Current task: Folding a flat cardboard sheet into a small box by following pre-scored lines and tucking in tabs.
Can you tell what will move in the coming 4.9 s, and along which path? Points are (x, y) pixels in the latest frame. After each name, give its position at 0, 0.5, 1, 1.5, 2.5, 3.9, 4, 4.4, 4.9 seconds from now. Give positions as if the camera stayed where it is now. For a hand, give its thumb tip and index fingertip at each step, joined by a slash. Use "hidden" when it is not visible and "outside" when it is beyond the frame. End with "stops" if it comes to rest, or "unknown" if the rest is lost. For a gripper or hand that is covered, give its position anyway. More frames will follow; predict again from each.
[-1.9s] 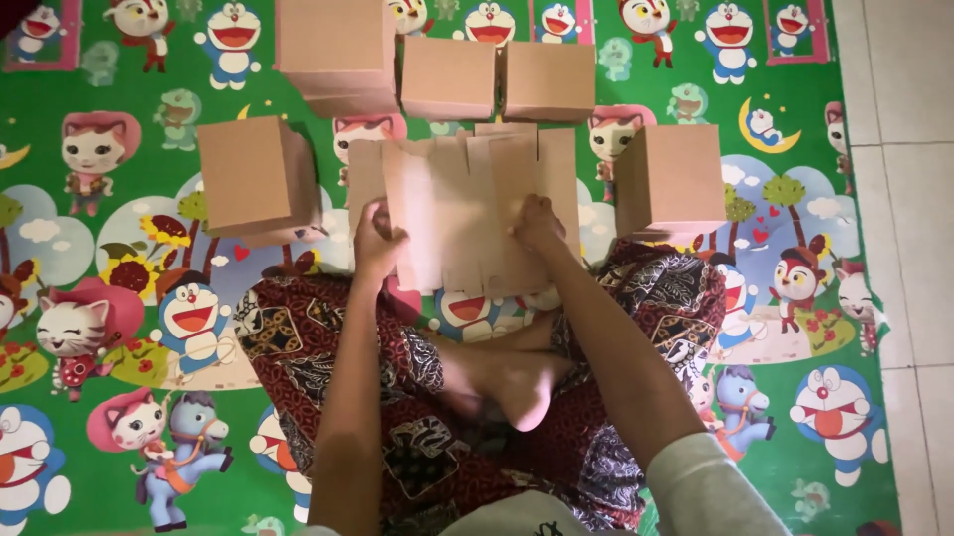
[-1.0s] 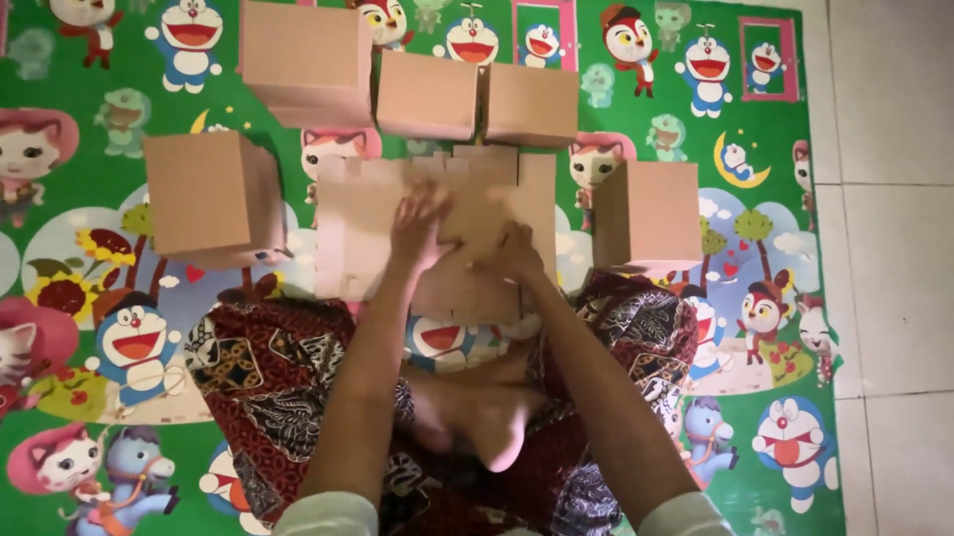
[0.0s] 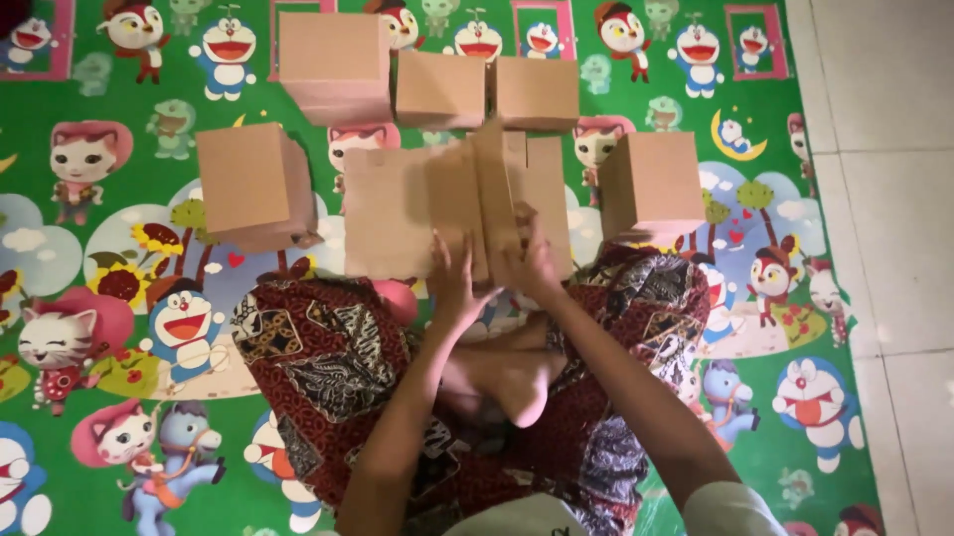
left hand: (498, 287)/(466, 227) (439, 267)/(414, 254) (469, 276)/(440, 222) (432, 267)/(420, 268) (504, 271)/(493, 235) (490, 296)/(487, 246) (485, 296)/(485, 245) (469, 266)/(470, 250) (455, 246)/(455, 213)
right hand: (497, 242)/(527, 203) (514, 249)/(541, 211) (513, 271)/(520, 235) (568, 253)/(573, 231) (561, 235)/(566, 234) (528, 295)/(516, 245) (528, 286)/(526, 242) (533, 289)/(528, 242) (491, 295)/(482, 249)

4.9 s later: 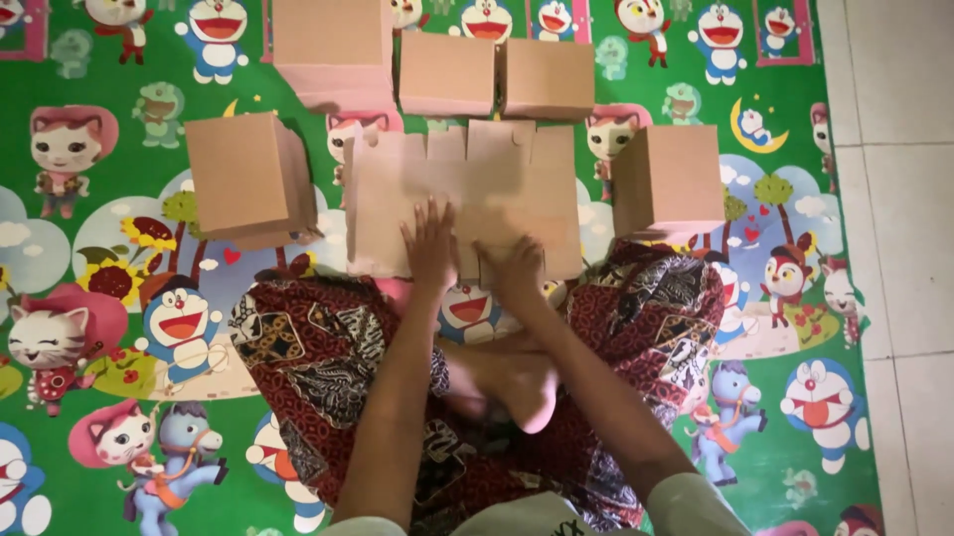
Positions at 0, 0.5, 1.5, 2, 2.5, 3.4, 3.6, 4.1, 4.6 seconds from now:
brown die-cut cardboard sheet: (465, 199) (464, 193) (474, 193) (480, 187) (474, 192) (472, 194) stops
left hand: (451, 234)/(450, 200) (469, 226)/(444, 202) (372, 269)/(384, 219) (377, 234)/(373, 224) (383, 228)/(375, 228) (399, 259)/(382, 257) (400, 254)/(395, 248) (518, 179)/(523, 135) (514, 218)/(529, 187)
right hand: (489, 284)/(480, 236) (479, 270)/(487, 235) (437, 264)/(430, 231) (439, 227)/(443, 216) (403, 264)/(397, 247) (507, 245)/(508, 227) (532, 257)/(526, 253) (567, 213)/(563, 148) (561, 205)/(559, 174)

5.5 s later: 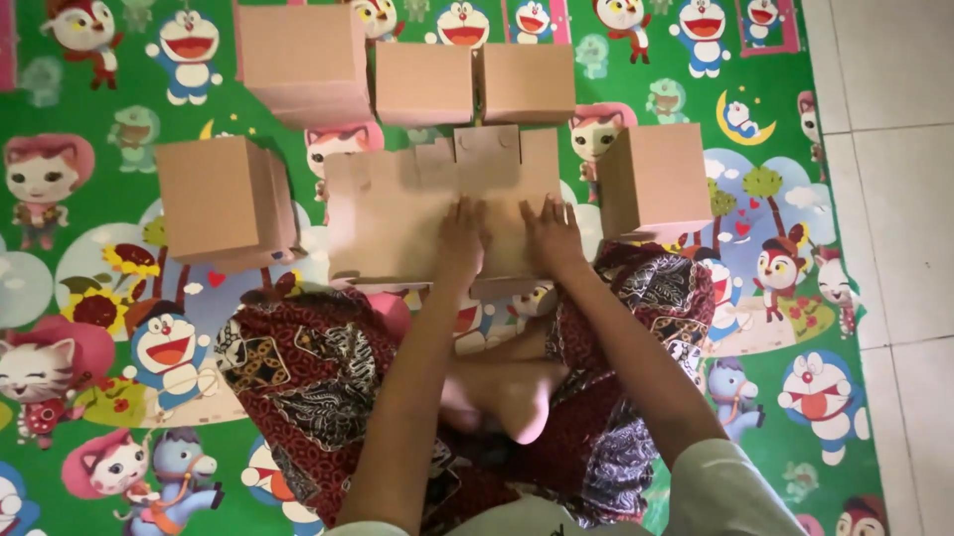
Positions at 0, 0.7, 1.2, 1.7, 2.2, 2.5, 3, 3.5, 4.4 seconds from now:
brown die-cut cardboard sheet: (447, 220) (447, 215) (451, 228) (453, 236) (452, 228) (452, 232) (454, 238) (468, 247) (458, 235)
left hand: (489, 238)/(481, 207) (482, 225)/(478, 195) (457, 220)/(447, 178) (461, 255)/(463, 209) (448, 270)/(440, 208) (451, 268)/(435, 209) (423, 236)/(417, 199) (388, 252)/(363, 195) (391, 272)/(361, 222)
right hand: (528, 237)/(516, 205) (512, 237)/(485, 196) (506, 224)/(487, 200) (497, 224)/(475, 211) (476, 246)/(460, 208) (469, 250)/(452, 207) (476, 231)/(458, 203) (457, 224)/(420, 196) (424, 229)/(391, 217)

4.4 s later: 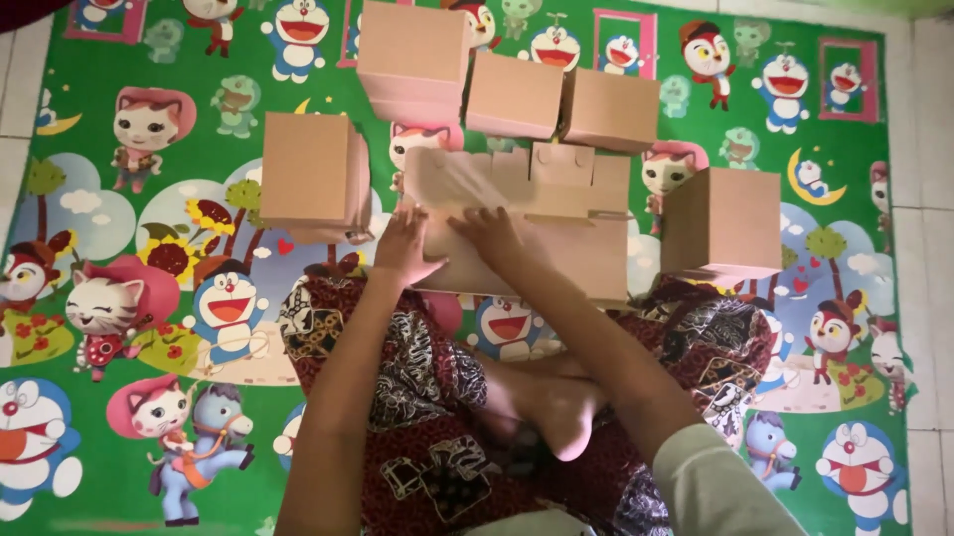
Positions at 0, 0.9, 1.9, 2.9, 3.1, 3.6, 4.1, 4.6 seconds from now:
brown die-cut cardboard sheet: (511, 238) (508, 249) (520, 240) (518, 218) (504, 219) (513, 223) (546, 238) (537, 253)
left hand: (444, 261)/(425, 211) (448, 250)/(426, 209) (466, 232)/(474, 226) (579, 259)/(586, 259) (571, 268)/(576, 272) (619, 250)/(622, 244) (590, 279)/(571, 260) (574, 281)/(564, 270)
right hand: (478, 229)/(450, 213) (447, 257)/(441, 213) (496, 294)/(486, 266) (608, 276)/(612, 288) (583, 268)/(576, 280) (596, 288)/(588, 291) (606, 281)/(607, 278) (593, 277)/(598, 275)

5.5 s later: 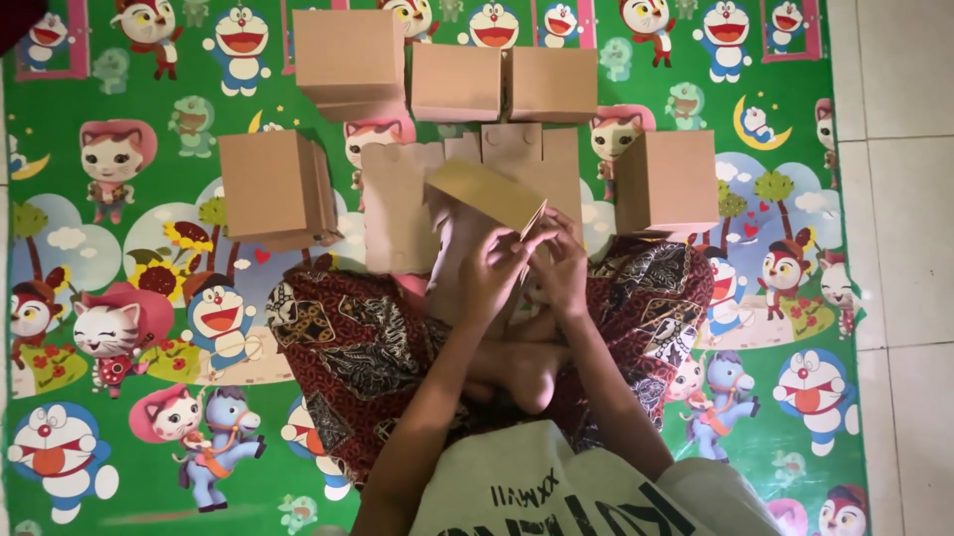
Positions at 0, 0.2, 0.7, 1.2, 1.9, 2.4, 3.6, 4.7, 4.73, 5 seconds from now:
brown die-cut cardboard sheet: (480, 226) (489, 212) (557, 152) (442, 223) (428, 229) (426, 218) (439, 201) (460, 182) stops
left hand: (536, 247)/(519, 233) (558, 209)/(542, 194) (621, 235)/(620, 225) (497, 308)/(497, 309) (536, 239)/(526, 233) (525, 237)/(519, 234) (541, 203)/(529, 197) (562, 198)/(543, 199) stops
right hand: (519, 250)/(529, 244) (533, 238)/(555, 245) (593, 236)/(584, 229) (559, 223)/(560, 216) (509, 193)/(506, 181) (521, 186)/(520, 180) (537, 185)/(539, 189) (556, 188)/(555, 192) stops

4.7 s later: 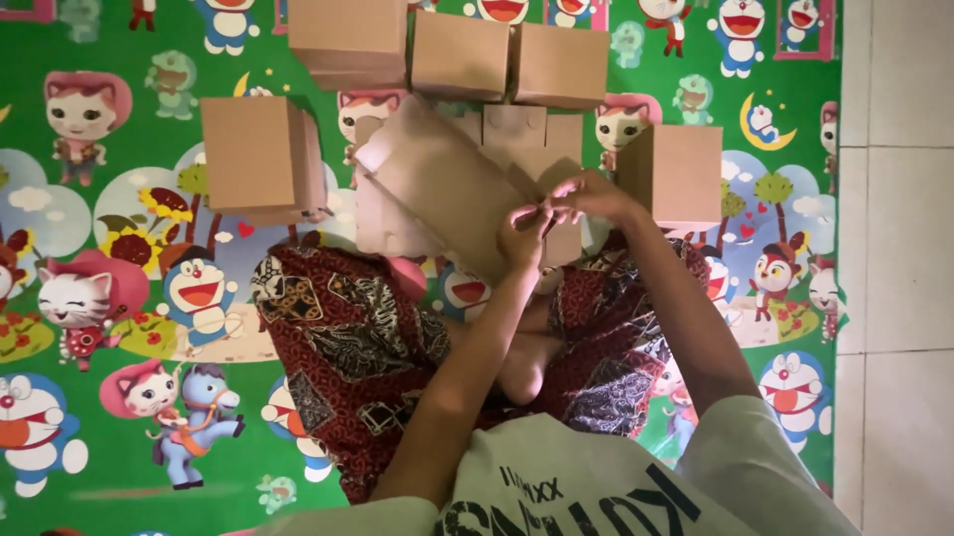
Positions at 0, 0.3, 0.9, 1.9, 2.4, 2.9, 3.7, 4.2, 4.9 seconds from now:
brown die-cut cardboard sheet: (452, 188) (456, 185) (448, 185) (453, 192) (461, 192) (450, 190) (460, 188) (455, 203) (455, 216)
left hand: (557, 211)/(538, 209) (554, 213)/(534, 208) (555, 216)/(536, 214) (541, 226)/(540, 213) unknown
right hand: (549, 203)/(549, 206) (553, 204)/(553, 206) (545, 213)/(546, 208) (540, 221)/(542, 213) (537, 217)/(536, 211) (524, 205)/(525, 179) (541, 214)/(537, 198) (528, 221)/(529, 208) (519, 210)/(522, 205)

